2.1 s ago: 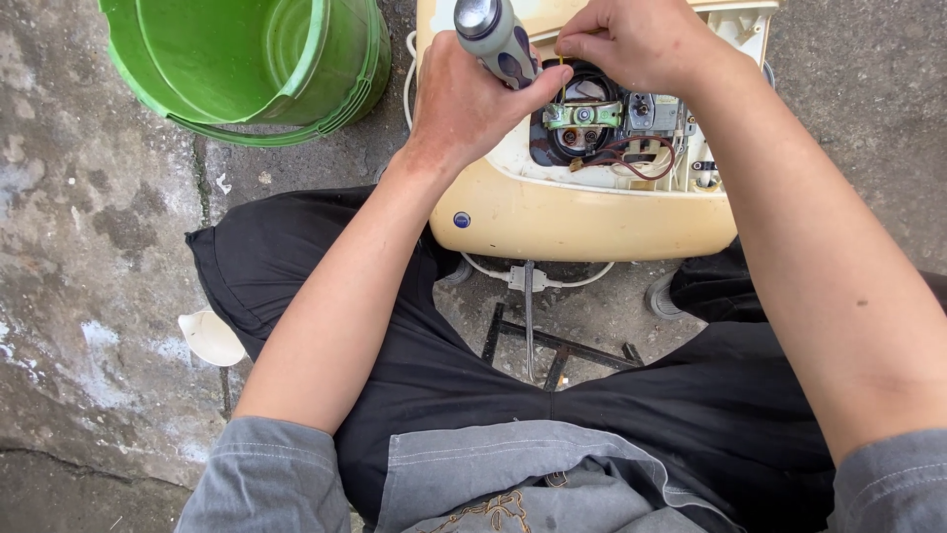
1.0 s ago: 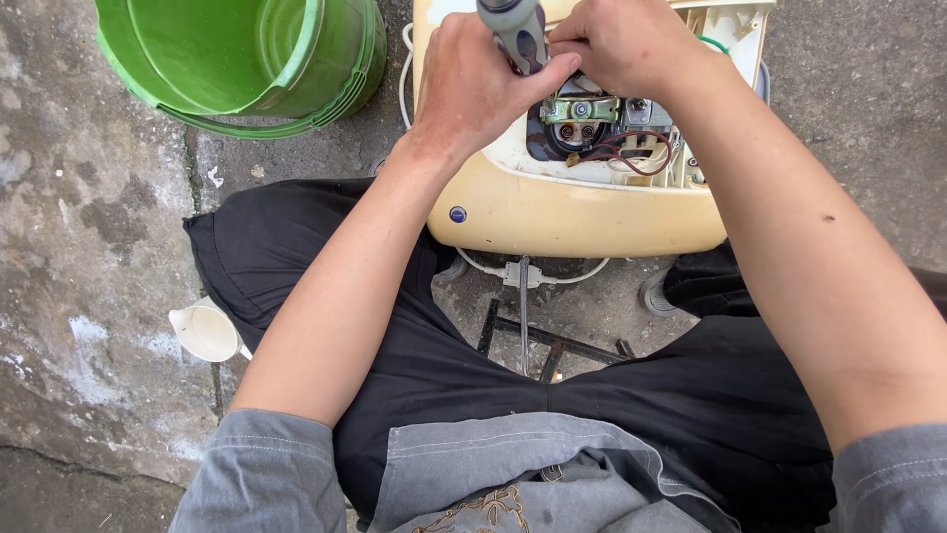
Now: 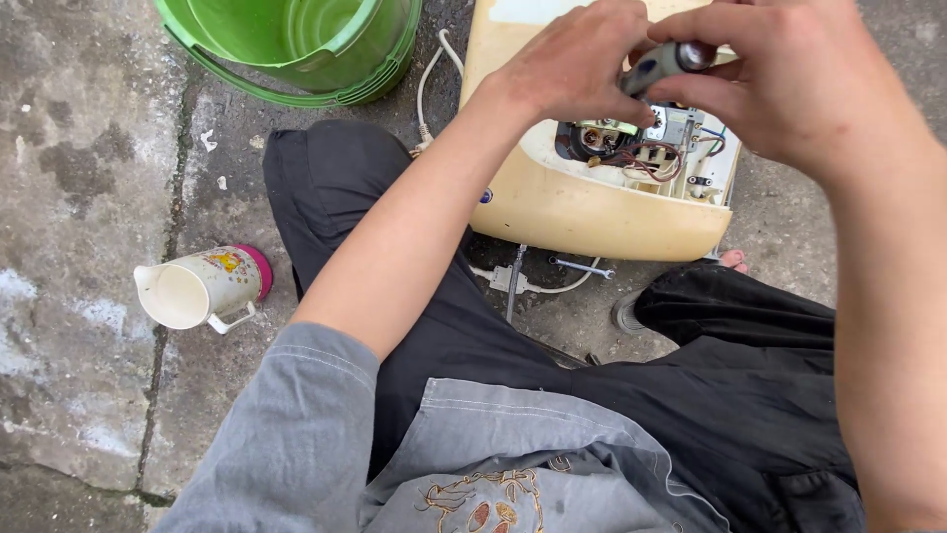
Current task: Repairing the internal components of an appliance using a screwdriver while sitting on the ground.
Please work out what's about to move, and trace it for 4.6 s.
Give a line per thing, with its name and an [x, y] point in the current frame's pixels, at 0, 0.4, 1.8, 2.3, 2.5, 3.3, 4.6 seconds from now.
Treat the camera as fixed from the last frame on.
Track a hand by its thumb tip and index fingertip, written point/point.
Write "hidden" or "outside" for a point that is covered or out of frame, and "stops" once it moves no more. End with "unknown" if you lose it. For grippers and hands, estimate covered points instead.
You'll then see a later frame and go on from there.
gray and navy screwdriver: [651, 71] [644, 55] [638, 82] [642, 79] [645, 64] [659, 84] [624, 71]
left hand: [652, 118]/[646, 63] [660, 99]/[652, 46] [621, 111]/[618, 89] [650, 123]/[641, 77] [640, 97]/[626, 70] [643, 123]/[657, 93] [625, 107]/[610, 79]

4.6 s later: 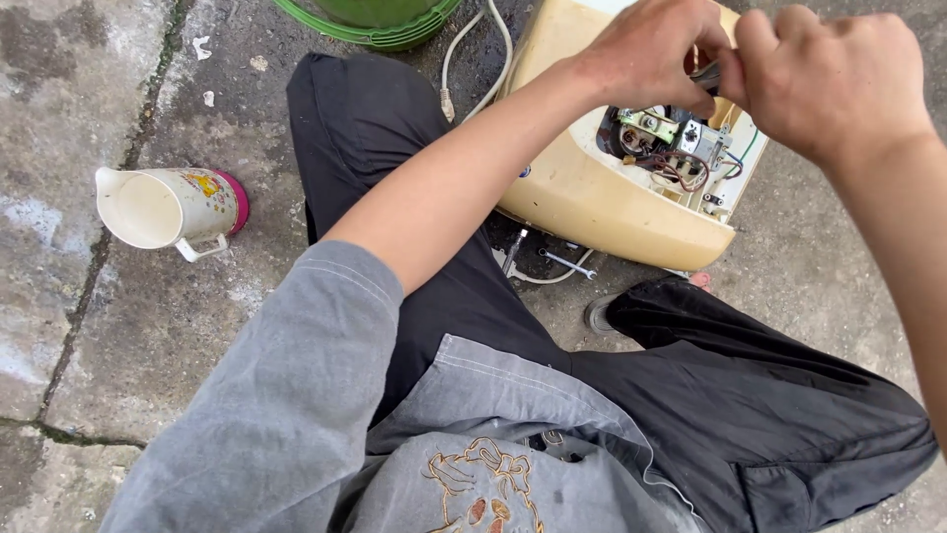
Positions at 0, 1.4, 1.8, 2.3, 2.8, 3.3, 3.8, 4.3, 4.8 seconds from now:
gray and navy screwdriver: [709, 78] [710, 121] [708, 121] [678, 94] [704, 104] [687, 101] [716, 81] [714, 73] [682, 53]
yellow-green ground wire: hidden [677, 94] [680, 98] [658, 81] [680, 77] [672, 74] [745, 103] [745, 91] [745, 75]
left hand: [699, 113]/[694, 83] [627, 87]/[632, 92] [619, 95]/[619, 107] [616, 89]/[618, 100] [605, 78]/[631, 86] [633, 64]/[627, 82] [616, 75]/[626, 94] [703, 111]/[692, 81] [690, 86]/[656, 83]
right hand: [729, 46]/[771, 58] [705, 123]/[795, 147] [725, 110]/[821, 94] [689, 59]/[732, 63] [774, 31]/[812, 65] [710, 65]/[774, 61] outside/[837, 44] [738, 7]/[795, 91] [731, 158]/[751, 118]

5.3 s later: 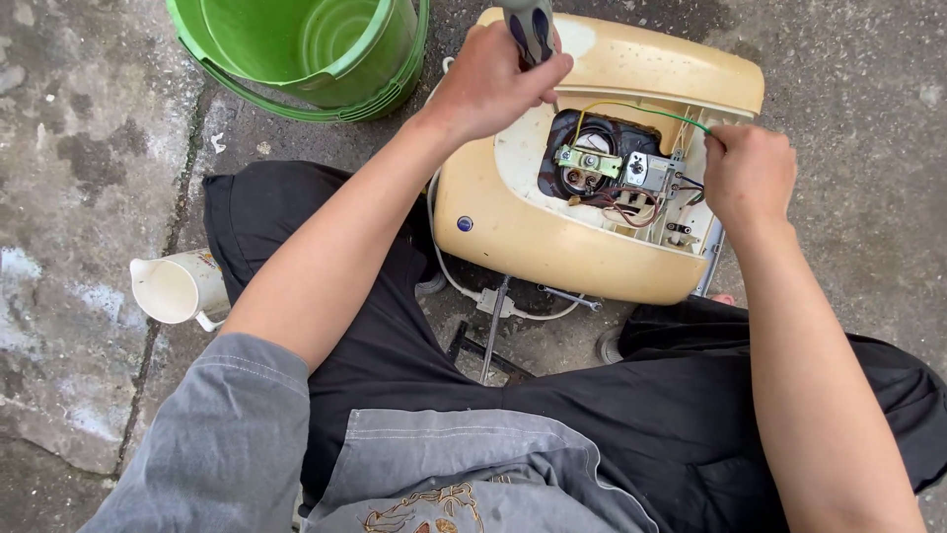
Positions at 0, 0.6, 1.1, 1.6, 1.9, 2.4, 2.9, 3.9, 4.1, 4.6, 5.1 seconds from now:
gray and navy screwdriver: [533, 36] [522, 41] [527, 56] [469, 93] [457, 82] [474, 53] [484, 7] [513, 35] [513, 35] [528, 49] [529, 57]
yellow-green ground wire: [648, 108] [630, 102] [655, 111] [654, 114] [659, 57] [594, 104] [590, 94] [590, 104] [588, 101] [572, 106] [663, 124]
left hand: [567, 61]/[550, 80] [552, 60]/[534, 77] [564, 82]/[555, 83] [524, 115]/[513, 119] [517, 99]/[504, 100] [531, 72]/[519, 74] [536, 26]/[529, 30] [550, 43]/[529, 82] [548, 41]/[531, 73] [556, 55]/[525, 59] [556, 64]/[524, 75]
right hand: [718, 141]/[718, 164] [696, 140]/[698, 157] [695, 180]/[704, 155] [680, 141]/[697, 130] [689, 118]/[697, 153] [577, 110]/[579, 95] [564, 105]/[575, 119] [568, 111]/[583, 115] [568, 112]/[586, 115] [565, 113]/[594, 125] [566, 111]/[593, 131]

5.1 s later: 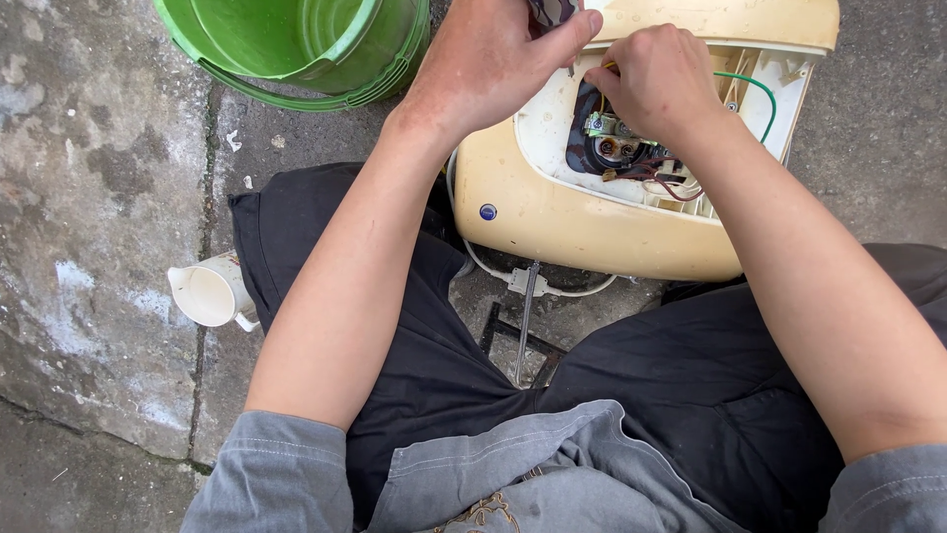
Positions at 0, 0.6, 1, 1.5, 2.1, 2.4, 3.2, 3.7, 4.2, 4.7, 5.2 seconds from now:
gray and navy screwdriver: [550, 15] [548, 20] [551, 24] [578, 38] [612, 60] [628, 67] [633, 83] [683, 80] [707, 102] [630, 109] [619, 96]
yellow-green ground wire: [718, 74] [612, 66] [601, 71] [619, 72] [759, 89] hidden hidden hidden hidden [667, 45] [638, 50]
left hand: [584, 18]/[545, 37] [586, 16]/[537, 34] [584, 20]/[532, 33] [607, 48]/[562, 56] [629, 87]/[600, 90] [642, 99]/[604, 95] [670, 116]/[657, 69] [670, 112]/[726, 87] [655, 115]/[689, 124] [635, 68]/[647, 39] [596, 95]/[608, 72]
right hand: [595, 68]/[629, 88] [605, 88]/[623, 107] [600, 91]/[632, 103] [610, 92]/[646, 99] [609, 71]/[635, 79] [636, 57]/[661, 67] [634, 99]/[623, 61] [674, 79]/[702, 71] [710, 131]/[736, 39] [627, 136]/[658, 51] [596, 120]/[682, 50]

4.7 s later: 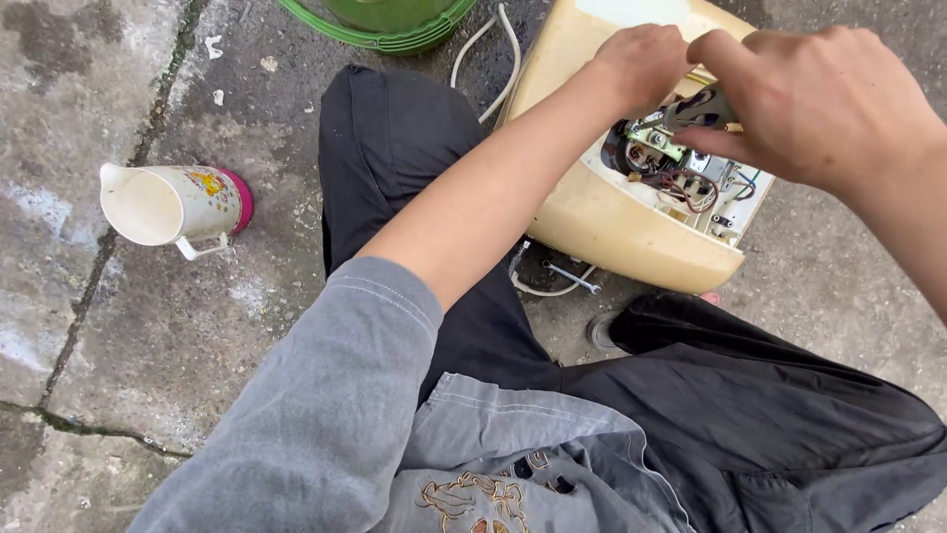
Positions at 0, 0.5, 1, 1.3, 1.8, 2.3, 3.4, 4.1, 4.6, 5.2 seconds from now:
gray and navy screwdriver: [698, 108] [691, 94] [706, 83] [727, 105] [702, 103] [706, 100] [728, 75] [793, 238] [648, 217] [638, 251]
yellow-green ground wire: [701, 76] [680, 72] [681, 64] [695, 71] [687, 71] [692, 76] [679, 74] [721, 91] [732, 95] [732, 95]
left hand: [670, 87]/[686, 66] [633, 101]/[647, 84] [612, 119]/[626, 105] [616, 117]/[632, 103] [620, 113]/[626, 85] [621, 120]/[629, 87] [634, 117]/[636, 120] [614, 112]/[622, 125] [616, 135]/[618, 117] [669, 234]/[648, 230]
right hand: [689, 130]/[738, 64] [670, 109]/[751, 71] [696, 92]/[776, 4] [771, 109]/[774, 83] [696, 81]/[794, 107] [711, 86]/[754, 67] [690, 72]/[758, 124] [846, 246]/[826, 255] [641, 249]/[660, 232] [627, 287]/[646, 258]

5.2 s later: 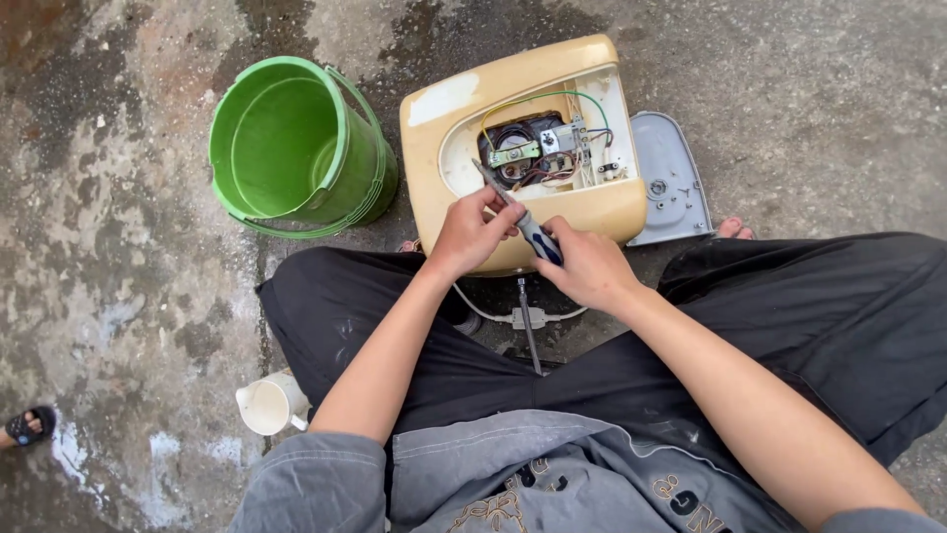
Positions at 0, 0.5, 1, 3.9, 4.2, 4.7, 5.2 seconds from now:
gray and navy screwdriver: [533, 234] [601, 268] [637, 285] [626, 290] stops
left hand: [520, 210]/[515, 216] [561, 297]/[561, 279] [389, 298]/[394, 294] [323, 355]/[325, 342] [331, 344]/[334, 333] [342, 329]/[346, 320] [355, 306]/[360, 300]
right hand: [539, 263]/[548, 234] [610, 305]/[602, 299] [609, 297]/[601, 299] [674, 194]/[664, 211] [692, 184]/[674, 182] [709, 175]/[710, 185] [687, 187]/[697, 198]

